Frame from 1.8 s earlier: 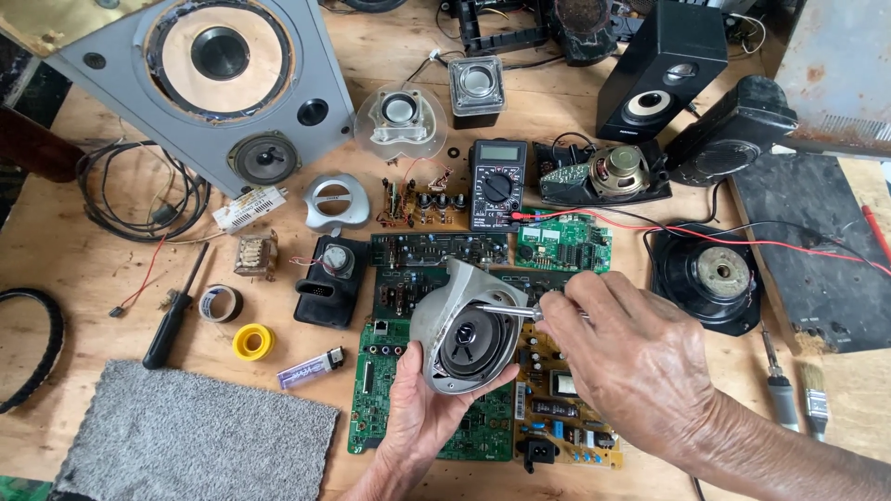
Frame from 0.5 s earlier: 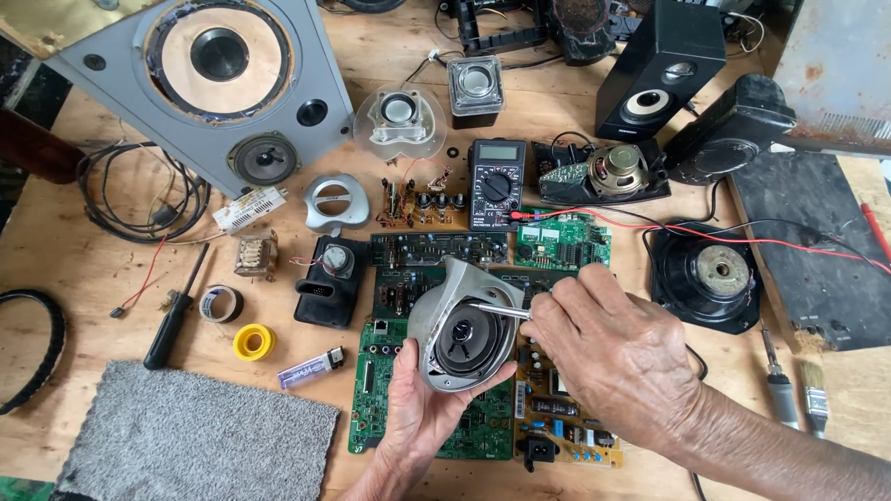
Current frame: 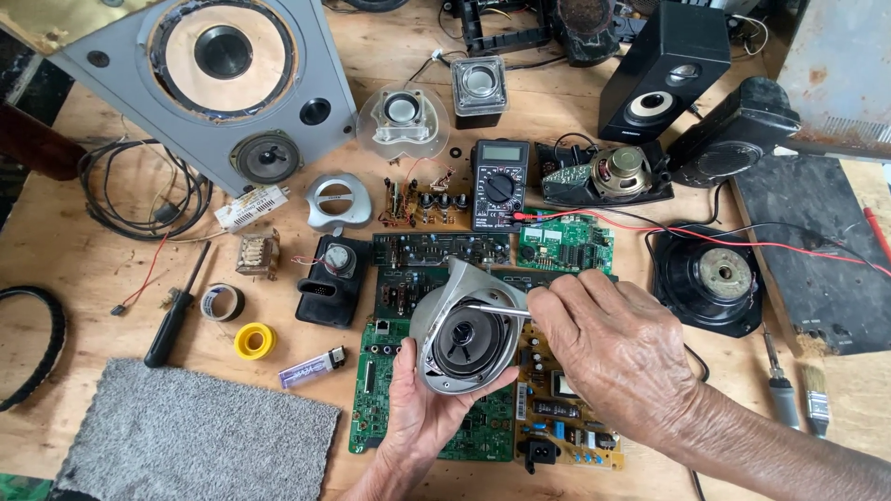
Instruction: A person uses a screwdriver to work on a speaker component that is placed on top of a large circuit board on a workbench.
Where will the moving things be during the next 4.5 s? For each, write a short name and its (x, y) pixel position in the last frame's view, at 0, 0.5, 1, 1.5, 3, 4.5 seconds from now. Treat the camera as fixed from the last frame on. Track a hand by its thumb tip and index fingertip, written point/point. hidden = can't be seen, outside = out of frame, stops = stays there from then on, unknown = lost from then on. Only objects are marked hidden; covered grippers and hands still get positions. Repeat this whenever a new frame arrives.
small silver speaker with black cone: (466, 331) (466, 332) (448, 331) (447, 330) (457, 346) (468, 360)
clear-handled tester screwdriver: (525, 315) (528, 333) (445, 346) (438, 342) (461, 356) (507, 383)
left hand: (406, 338)/(457, 310) (404, 340)/(460, 314) (399, 340)/(457, 320) (407, 336)/(458, 316) (382, 368)/(456, 324) (406, 376)/(475, 332)
right hand: (556, 295)/(551, 310) (524, 316)/(528, 314) (443, 307)/(470, 312) (450, 295)/(463, 307) (482, 295)/(505, 323) (532, 376)/(526, 358)

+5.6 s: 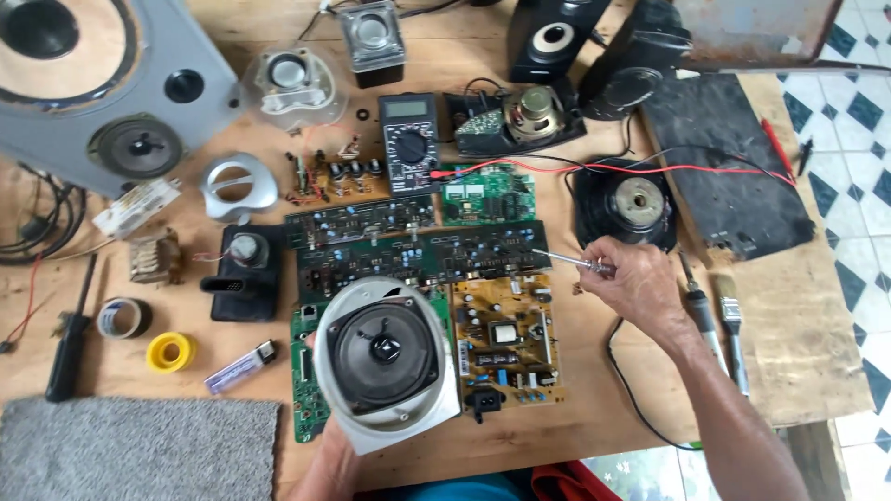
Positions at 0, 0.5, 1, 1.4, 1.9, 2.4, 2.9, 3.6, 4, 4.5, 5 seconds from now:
small silver speaker with black cone: (383, 359) (393, 356) (417, 358) (418, 362) (404, 382) (397, 383) (433, 376) (354, 284) (372, 291) (380, 306) (376, 306)
clear-handled tester screwdriver: (588, 264) (608, 269) (663, 304) (647, 295) (641, 329) (641, 329) (641, 329) (654, 308) (681, 305) (534, 278) (442, 243)
left hand: (358, 312)/(441, 292) (331, 343)/(406, 313) (345, 353)/(414, 310) (334, 336)/(422, 312) (332, 359)/(396, 333) (322, 360)/(383, 337) (378, 378)/(400, 308) (305, 273)/(311, 227) (334, 286)/(339, 230) (332, 299)/(355, 242) (323, 307)/(351, 242)
right hand: (582, 270)/(589, 262) (594, 275)/(599, 269) (666, 320)/(669, 313) (662, 311)/(675, 293) (437, 378)/(424, 337) (429, 380)/(420, 325) (473, 350)/(469, 316) (654, 333)/(673, 320) (690, 339)/(704, 336) (550, 288)/(560, 271) (472, 232)/(465, 224)

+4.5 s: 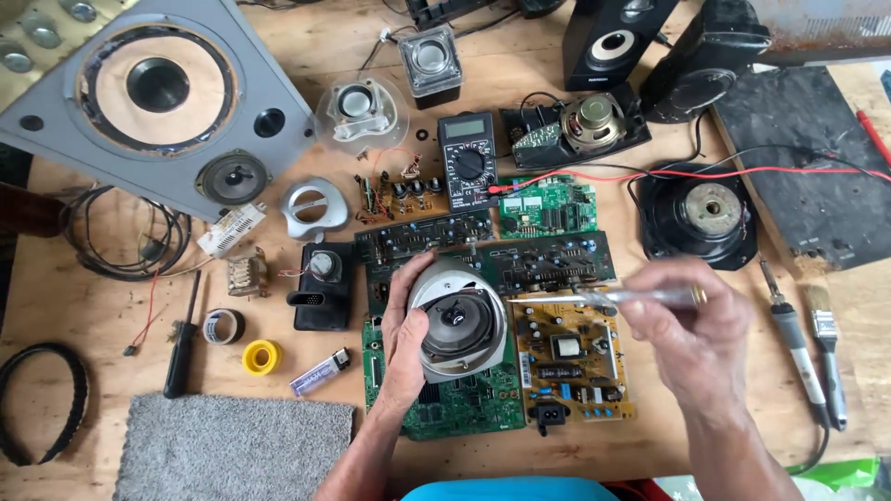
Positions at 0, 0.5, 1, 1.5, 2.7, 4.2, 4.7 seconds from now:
small silver speaker with black cone: (457, 320) (454, 321) (450, 325) (432, 321) (447, 331) (468, 341) (470, 347)
clear-handled tester screwdriver: (613, 296) (523, 265) (516, 313) (499, 320) (506, 266) (503, 316) (493, 325)
left hand: (415, 314)/(430, 259) (409, 323)/(427, 259) (407, 323)/(425, 261) (395, 324)/(413, 261) (410, 325)/(433, 267) (459, 337)/(460, 275) (461, 339)/(465, 279)
right hand: (627, 304)/(637, 287) (547, 250)/(540, 242) (520, 337)/(520, 305) (524, 339)/(525, 305) (538, 222)/(537, 234) (525, 322)/(524, 300) (510, 337)/(506, 313)

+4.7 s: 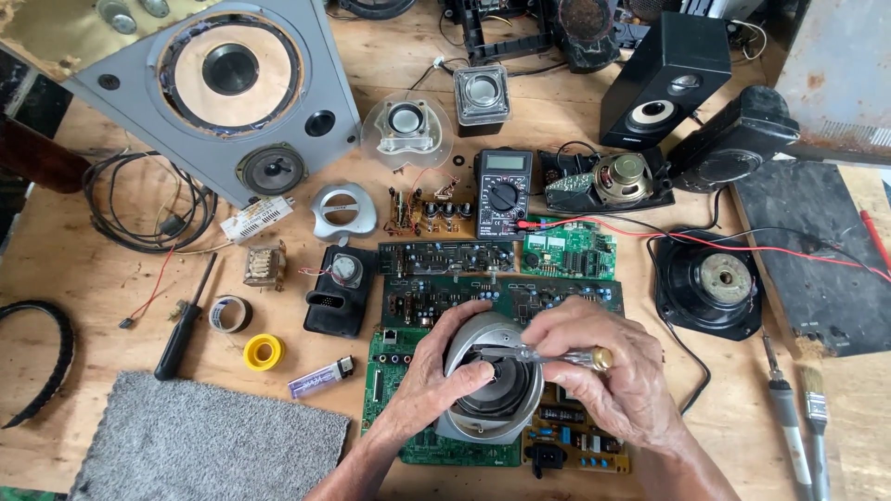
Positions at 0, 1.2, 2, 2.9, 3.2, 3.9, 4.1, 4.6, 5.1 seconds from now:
small silver speaker with black cone: (491, 374) (498, 389) (494, 383) (494, 369) (487, 367) (448, 354) (411, 347) (378, 335) (368, 338)
clear-handled tester screwdriver: (546, 356) (515, 313) (532, 328) (525, 304) (506, 285) (475, 265) (536, 233) (451, 319) (460, 366)
left hand: (488, 365)/(490, 306) (499, 389)/(498, 315) (497, 390)/(494, 312) (496, 384)/(485, 303) (488, 373)/(475, 300) (432, 350)/(420, 291) (388, 348)/(363, 293) (357, 350)/(327, 292) (338, 346)/(314, 292)
right hand: (550, 371)/(544, 346) (499, 316)/(494, 310) (501, 332)/(511, 325) (518, 291)/(514, 301) (497, 262)/(501, 274) (471, 227)/(457, 247) (516, 237)/(504, 249) (437, 307)/(414, 285) (434, 360)/(420, 345)

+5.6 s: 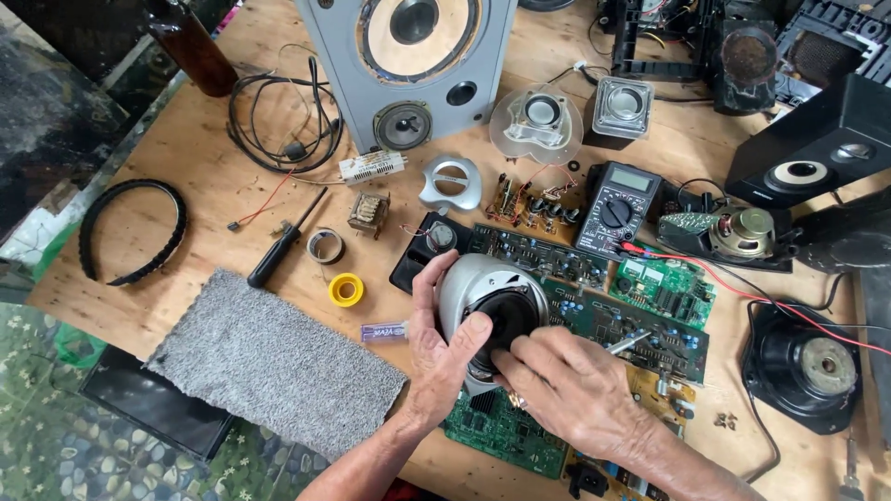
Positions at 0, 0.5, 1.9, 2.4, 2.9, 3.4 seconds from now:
small silver speaker with black cone: (493, 313) (500, 305) (515, 346) (488, 322) (485, 295) (513, 280)
clear-handled tester screwdriver: (578, 365) (602, 364) (625, 398) (610, 367) (541, 344) (564, 333)
left hand: (483, 315)/(454, 257) (490, 300)/(461, 246) (471, 303)/(505, 264) (466, 324)/(463, 254) (496, 326)/(459, 245) (542, 325)/(500, 232)
right hand: (501, 370)/(498, 352) (523, 370)/(511, 354) (534, 413)/(524, 391) (513, 392)/(516, 368) (492, 370)/(540, 285) (528, 349)/(562, 277)

